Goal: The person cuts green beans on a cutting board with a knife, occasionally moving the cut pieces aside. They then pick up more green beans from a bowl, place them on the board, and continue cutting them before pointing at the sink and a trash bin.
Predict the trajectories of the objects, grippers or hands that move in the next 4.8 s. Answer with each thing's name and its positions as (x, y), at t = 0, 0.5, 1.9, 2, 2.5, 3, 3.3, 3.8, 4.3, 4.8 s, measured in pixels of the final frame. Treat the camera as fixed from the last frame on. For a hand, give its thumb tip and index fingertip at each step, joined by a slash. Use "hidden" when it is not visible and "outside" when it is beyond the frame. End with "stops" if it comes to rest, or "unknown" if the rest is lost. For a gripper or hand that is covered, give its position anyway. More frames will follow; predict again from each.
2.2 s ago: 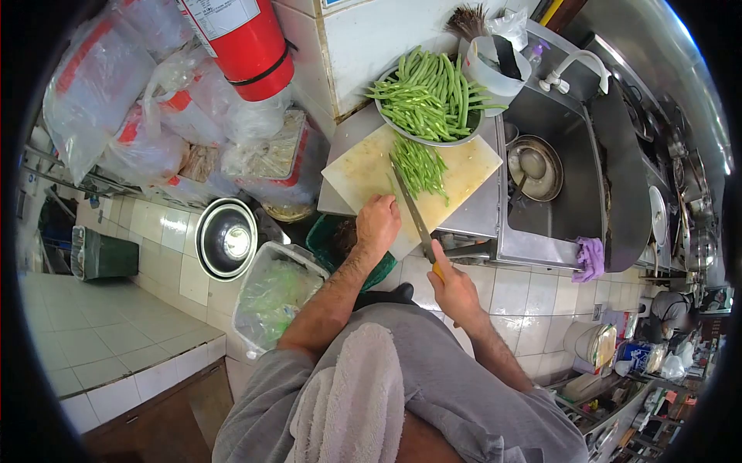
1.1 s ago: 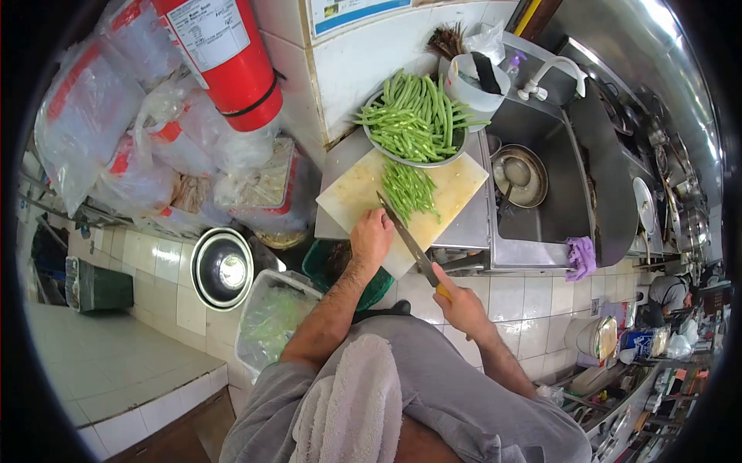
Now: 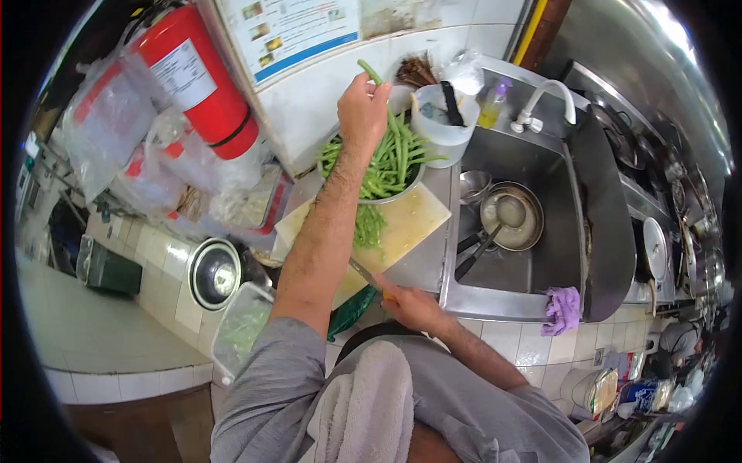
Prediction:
kitchen knife with orange handle: (376, 284) (365, 270) (338, 250) (344, 265) (350, 286) (336, 258) (356, 294) (354, 299) (354, 297) (355, 287)
green bean: (372, 74) (328, 231) (335, 269) (335, 271) (335, 270) (336, 274) (335, 274) (338, 274) stops
left hand: (392, 81)/(375, 78) (336, 236)/(328, 228) (334, 249)/(335, 232) (334, 250)/(334, 234) (334, 250)/(336, 236) stops
right hand: (386, 302)/(377, 270) (378, 301)/(376, 267) (350, 283)/(348, 251) (353, 296)/(353, 264) (360, 319)/(360, 285) (347, 290)/(346, 258) (367, 330)/(367, 296) (361, 335)/(363, 301) (363, 331)/(363, 298) (363, 321)/(366, 286)

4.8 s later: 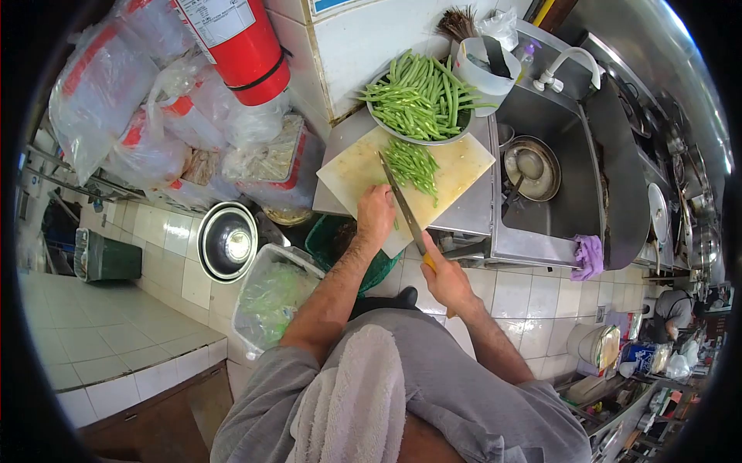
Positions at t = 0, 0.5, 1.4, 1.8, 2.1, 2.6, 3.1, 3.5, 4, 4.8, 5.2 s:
kitchen knife with orange handle: (416, 231) (419, 249) (420, 232) (417, 240) (408, 221) (420, 234) (421, 249) (425, 251) (424, 250) (432, 241) (430, 247)
left hand: (389, 191)/(388, 186) (386, 193)/(387, 188) (390, 196)/(390, 192) (387, 197)/(387, 193) (390, 196)/(389, 193) (392, 203)/(391, 198) (390, 200)/(390, 198) (390, 198)/(390, 197) (392, 205)/(392, 201) (390, 186)/(388, 181) (452, 111)/(446, 108)
right hand: (425, 267)/(427, 230) (431, 288)/(432, 251) (428, 268)/(431, 231) (426, 275)/(427, 239) (420, 256)/(419, 220) (429, 268)/(432, 231) (427, 285)/(432, 248) (437, 284)/(438, 249) (434, 288)/(436, 254) (442, 275)/(442, 239) (439, 278)/(441, 242)

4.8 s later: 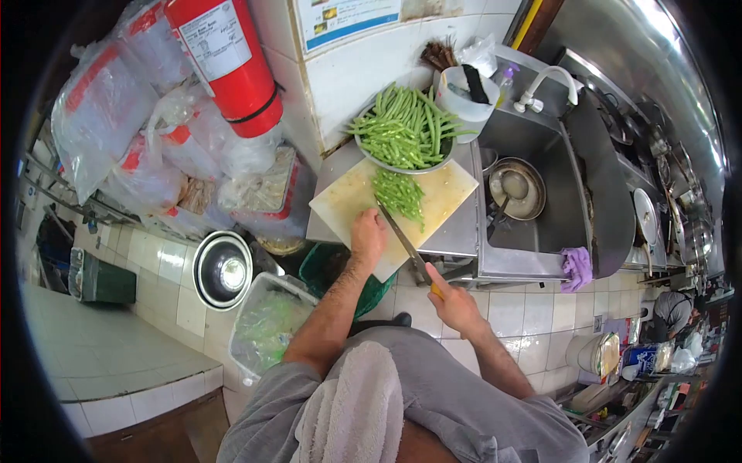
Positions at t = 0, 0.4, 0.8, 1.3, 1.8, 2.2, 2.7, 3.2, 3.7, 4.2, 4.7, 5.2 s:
kitchen knife with orange handle: (420, 264) (418, 270) (418, 278) (410, 244) (404, 249) (405, 252) (405, 258) (394, 241) (403, 255) (386, 230) (404, 254) (407, 266)
green bean: hidden hidden hidden (361, 180) (375, 232) (383, 236) (383, 239) (384, 241) (383, 244) (383, 244) (380, 234) hidden
left hand: (379, 214)/(377, 209) (434, 140)/(428, 137) (444, 110)/(427, 106) (370, 201)/(363, 192) (374, 222)/(369, 215) (376, 219)/(372, 209) (376, 218)/(372, 208) (376, 218)/(373, 211) (374, 219)/(374, 216) stops
right hand: (431, 295)/(430, 261) (428, 298)/(428, 264) (425, 297)/(419, 264) (422, 273)/(421, 240) (414, 279)/(414, 244) (417, 283)/(415, 247) (417, 294)/(417, 260) (406, 271)/(404, 240) (416, 291)/(415, 258) (395, 256)/(394, 227) (413, 283)/(414, 250) (417, 301)/(419, 267)

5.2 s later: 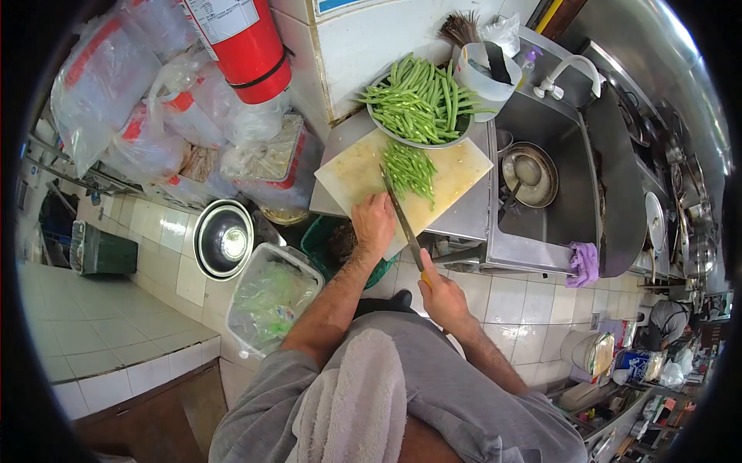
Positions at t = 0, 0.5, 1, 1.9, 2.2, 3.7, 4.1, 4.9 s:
right hand: (422, 283)/(427, 248) (419, 277)/(422, 241) (430, 290)/(433, 255) (419, 277)/(422, 242) (418, 269)/(421, 234) (431, 293)/(434, 258) (426, 281)/(429, 247) (422, 270)/(424, 234)

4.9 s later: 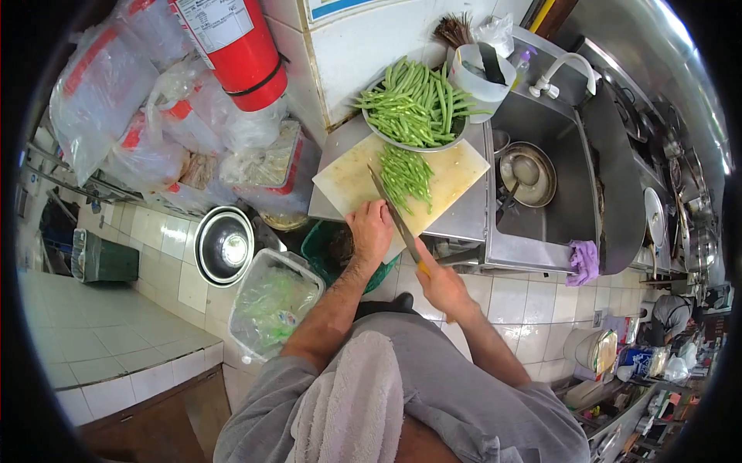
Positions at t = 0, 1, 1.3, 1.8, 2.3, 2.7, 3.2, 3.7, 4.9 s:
kitchen knife with orange handle: (408, 240) (408, 204) stops
left hand: (384, 205)/(383, 200) (401, 229)/(383, 203) (403, 231)/(386, 204) (386, 233)/(373, 211) (385, 301)/(378, 307) (354, 313)/(347, 312) (407, 309)/(405, 303) (381, 311)/(376, 310) (350, 309)/(346, 310)
right hand: (421, 273)/(422, 237) (518, 276)/(490, 249) (636, 457)/outside unknown

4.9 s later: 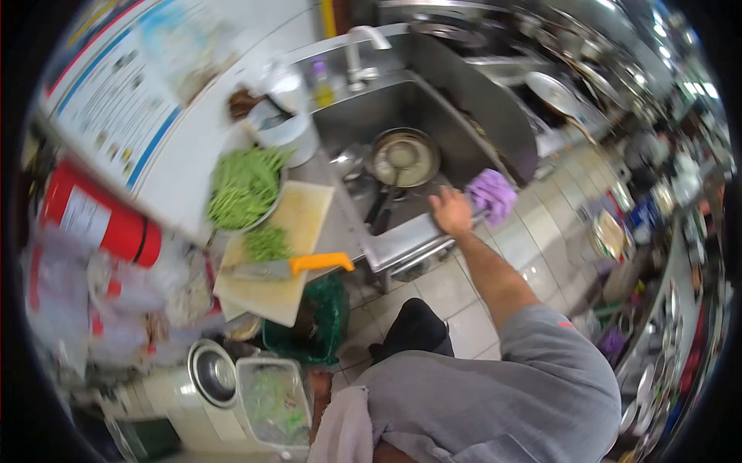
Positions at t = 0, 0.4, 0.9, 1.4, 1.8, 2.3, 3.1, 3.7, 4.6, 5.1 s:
left hand: (329, 370)/(326, 372) (341, 392)/(338, 395) (330, 385)/(330, 386) (290, 397)/(290, 402) (208, 414)/(220, 424) (210, 409)/(222, 420) (216, 298)/(211, 300) (206, 329)/(211, 342) (204, 357)/(211, 367) (207, 339)/(211, 339)
right hand: (433, 195)/(443, 184) (439, 194)/(444, 182) (445, 191)/(447, 184) stops

